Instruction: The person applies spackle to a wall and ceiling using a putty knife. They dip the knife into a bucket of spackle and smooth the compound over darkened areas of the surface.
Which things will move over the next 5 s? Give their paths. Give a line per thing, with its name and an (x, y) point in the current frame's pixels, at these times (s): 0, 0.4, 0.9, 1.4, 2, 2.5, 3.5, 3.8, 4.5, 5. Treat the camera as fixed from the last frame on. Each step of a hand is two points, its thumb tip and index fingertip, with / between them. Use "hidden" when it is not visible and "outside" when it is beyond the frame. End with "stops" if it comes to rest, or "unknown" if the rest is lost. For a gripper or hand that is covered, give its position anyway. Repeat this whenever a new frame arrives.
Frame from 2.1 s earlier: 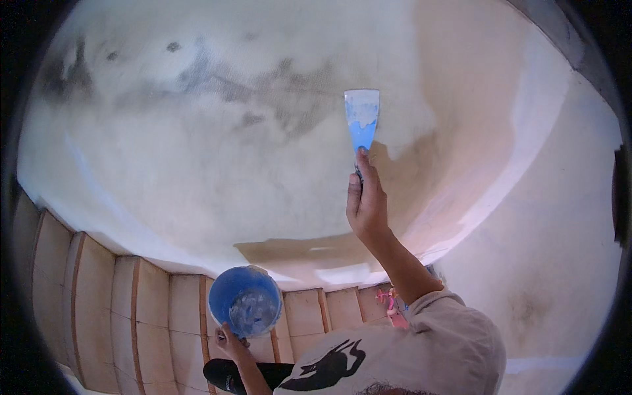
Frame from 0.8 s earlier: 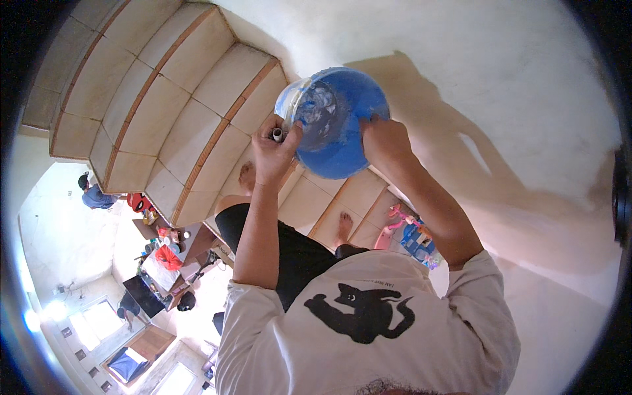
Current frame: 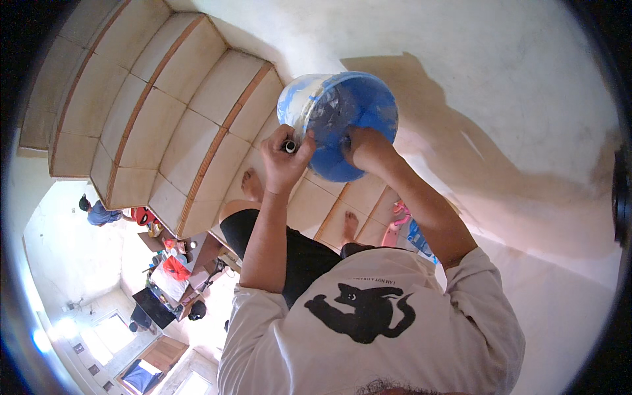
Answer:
blue putty knife: (342, 138) (348, 137) (362, 124) (466, 81) (598, 97) hidden hidden hidden hidden hidden
blue spackle bucket: (339, 125) (343, 120) (334, 112) (308, 110) (316, 117) (318, 115) stops
left hand: (310, 133)/(295, 145) (311, 127)/(300, 140) (289, 120)/(286, 131) (262, 118)/(261, 135) (272, 123)/(271, 137) (275, 125)/(273, 139) (277, 124)/(275, 139) stops
right hand: (349, 145)/(350, 145) (351, 139)/(355, 133) (382, 147)/(381, 140) (474, 137)/(469, 111) (584, 140)/(598, 123) unknown

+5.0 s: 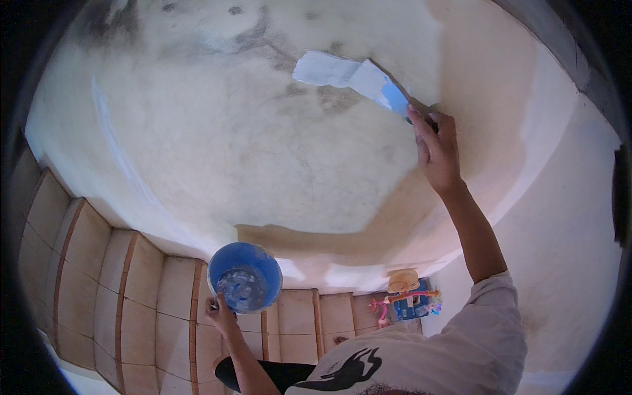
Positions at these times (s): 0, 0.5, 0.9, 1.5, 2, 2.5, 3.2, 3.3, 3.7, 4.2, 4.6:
blue putty knife: (392, 96) (401, 104) (404, 140) (261, 270) (266, 281) (279, 262) (370, 132) (370, 129) (361, 132) (358, 116) (350, 115)
blue spackle bucket: (245, 277) (245, 278) (242, 278) (254, 276) (252, 276) (245, 271) (228, 286) stops
left hand: (217, 292)/(220, 304) (217, 293)/(221, 305) (213, 293)/(217, 301) (233, 289)/(233, 302) (232, 290)/(230, 302) (216, 290)/(213, 294) (207, 299)/(211, 309) stops
right hand: (419, 132)/(410, 109) (423, 142)/(415, 117) (421, 176)/(416, 154) (271, 277)/(270, 274) (279, 282)/(279, 279) (300, 261)/(293, 263) (368, 172)/(378, 147) (368, 169)/(378, 145) (358, 168)/(367, 145) (349, 155)/(365, 131) (343, 157)/(357, 130)

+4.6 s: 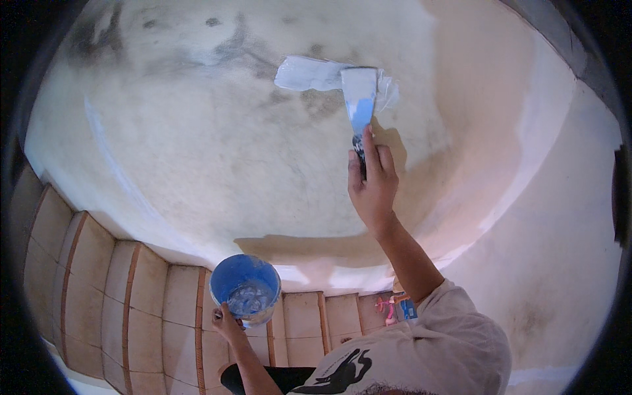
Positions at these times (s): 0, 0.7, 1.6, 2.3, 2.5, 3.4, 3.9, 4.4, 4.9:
blue putty knife: (359, 114) (369, 97) (410, 124) (410, 105) (391, 121) (388, 107) (378, 105) (356, 106) (343, 107)
right hand: (354, 157)/(368, 129) (403, 135)/(388, 106) (435, 158)/(426, 132) (429, 146)/(423, 118) (396, 161)/(399, 132) (376, 148)/(388, 121) (366, 152)/(378, 122) (344, 155)/(358, 122) (332, 151)/(344, 121)

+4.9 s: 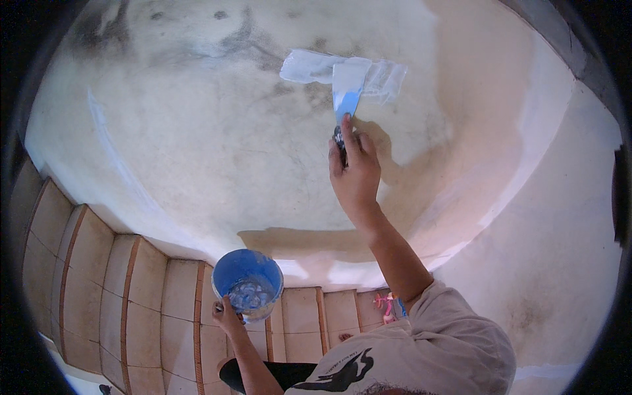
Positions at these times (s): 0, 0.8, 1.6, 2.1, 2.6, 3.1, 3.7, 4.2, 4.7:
blue putty knife: (345, 106) (351, 106) (333, 87) (369, 84) (402, 86) (402, 94) (381, 85) (368, 101) (429, 116)
right hand: (333, 149)/(346, 120) (359, 145)/(355, 124) (376, 104)/(369, 87) (412, 101)/(402, 87) (442, 109)/(434, 94) (440, 116)/(431, 101) (413, 109)/(410, 95) (400, 129)/(403, 120) (448, 139)/(451, 138)

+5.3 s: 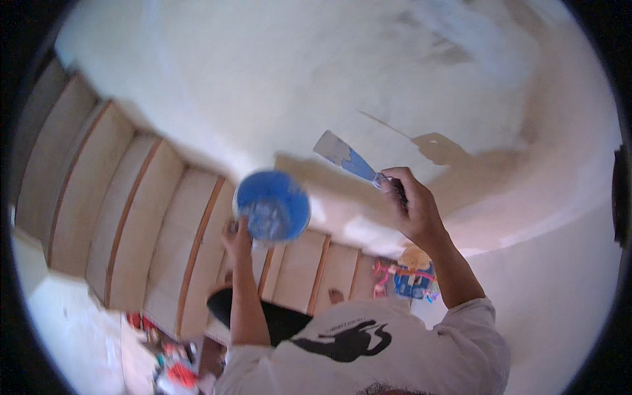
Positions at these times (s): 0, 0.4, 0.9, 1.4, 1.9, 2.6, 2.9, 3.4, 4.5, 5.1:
blue putty knife: (357, 166) (276, 216) (280, 223) (289, 217) (290, 211) (408, 84) (463, 22) (478, 29) (482, 57) (477, 51)
left hand: (243, 217)/(242, 221) (243, 224)/(241, 235) (246, 225)/(242, 236) (242, 221)/(240, 233) (238, 221)/(240, 230) (230, 218)/(230, 231) (228, 216)/(229, 229) (230, 216)/(230, 227) (233, 215)/(230, 228) (235, 212)/(234, 223)
right hand: (387, 187)/(390, 179) (292, 217)/(297, 216) (290, 227)/(293, 227) (309, 214)/(311, 222) (311, 214)/(311, 221) (427, 131)/(423, 115) (481, 72)/(488, 49) (487, 74)/(492, 51) (487, 100)/(494, 80) (486, 95)/(492, 74)

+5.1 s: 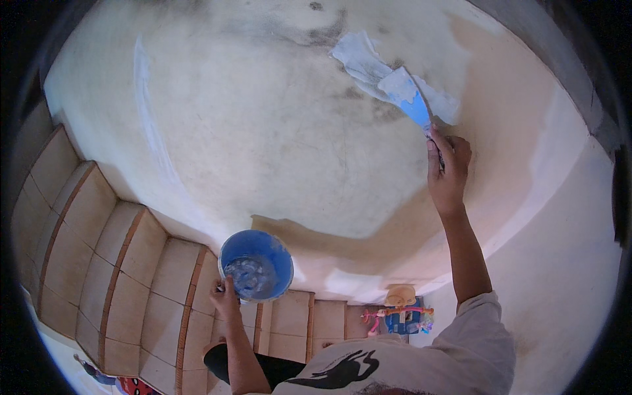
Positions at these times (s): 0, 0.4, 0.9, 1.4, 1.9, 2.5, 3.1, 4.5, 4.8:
blue putty knife: (417, 110) (396, 68) (430, 124) (423, 120) (372, 105) (376, 57) (382, 37) (383, 19) (347, 34)
right hand: (429, 144)/(430, 126) (411, 106)/(412, 85) (431, 160)/(435, 144) (430, 153)/(432, 138) (397, 143)/(392, 137) (409, 68)/(416, 70) (418, 36)/(429, 37) (438, 40)/(405, 17) (410, 48)/(375, 27)

